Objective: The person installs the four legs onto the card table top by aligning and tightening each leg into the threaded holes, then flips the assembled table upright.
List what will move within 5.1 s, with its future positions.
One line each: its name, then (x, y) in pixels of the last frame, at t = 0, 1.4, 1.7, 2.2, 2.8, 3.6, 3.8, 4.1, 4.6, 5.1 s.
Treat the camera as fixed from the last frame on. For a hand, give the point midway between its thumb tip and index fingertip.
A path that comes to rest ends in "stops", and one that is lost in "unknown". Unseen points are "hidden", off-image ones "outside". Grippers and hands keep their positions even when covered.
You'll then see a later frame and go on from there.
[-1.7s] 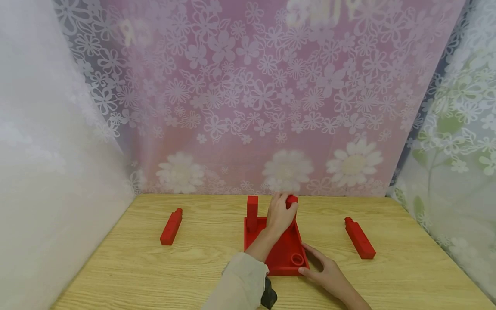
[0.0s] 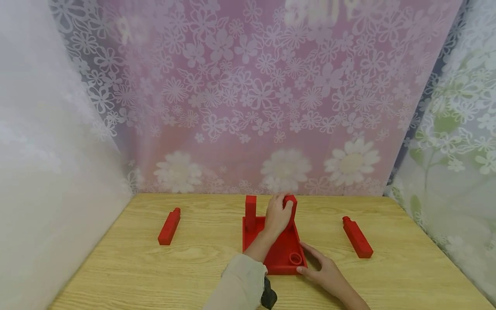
left hand: (296, 195) (296, 194) (298, 196) (298, 198) (297, 199) (287, 196) (274, 198) (243, 200) (194, 209) (177, 223)

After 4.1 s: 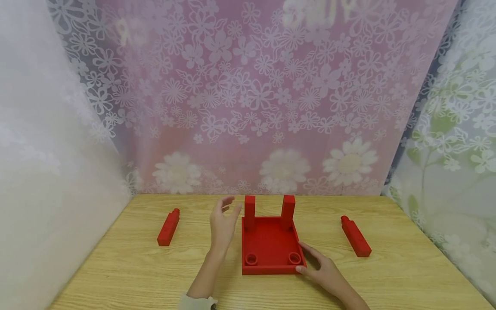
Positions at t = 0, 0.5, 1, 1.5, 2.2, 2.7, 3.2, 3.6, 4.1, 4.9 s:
red square table leg: (168, 227) (168, 227) (169, 223) (168, 225) (171, 227) (177, 224) (182, 219) (189, 216) (197, 214) (221, 219)
left hand: (242, 200) (193, 209) (176, 224) (173, 231) (174, 232) (179, 230) (182, 223) (187, 218) (195, 210) (219, 208)

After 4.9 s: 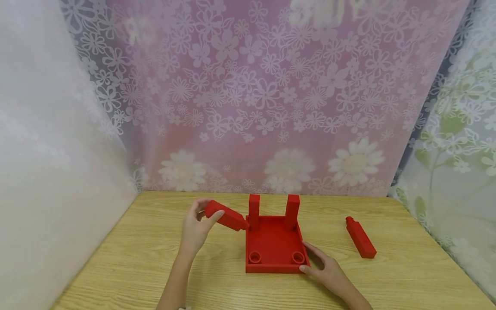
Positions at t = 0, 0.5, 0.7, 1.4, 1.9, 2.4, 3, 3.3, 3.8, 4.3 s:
red square table leg: (226, 216) (240, 228) (246, 235) (253, 244) stops
left hand: (224, 206) (248, 215) (255, 220) (266, 229) (267, 230) (268, 231) (262, 225) (262, 225) (265, 225) (266, 227)

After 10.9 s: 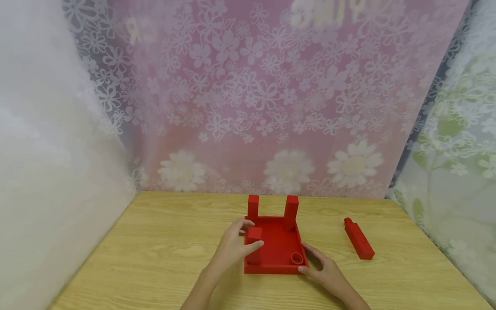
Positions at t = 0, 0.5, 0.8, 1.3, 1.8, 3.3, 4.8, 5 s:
red square table leg: (359, 239) (359, 239) (359, 239) (359, 239) (359, 237) (359, 234) (328, 231) (324, 232)
left hand: (264, 234) (256, 244) (256, 249) stops

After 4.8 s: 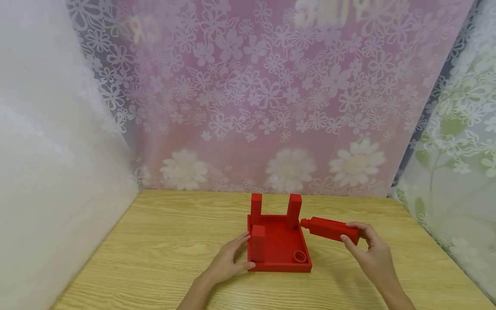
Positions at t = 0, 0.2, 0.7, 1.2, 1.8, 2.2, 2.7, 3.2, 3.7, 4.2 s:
red square table leg: (331, 229) (327, 231) (324, 238) (315, 243) (307, 244) (305, 244) stops
right hand: (348, 229) (346, 229) (336, 230) (323, 233) (311, 233) (308, 231) (312, 227) (311, 226) stops

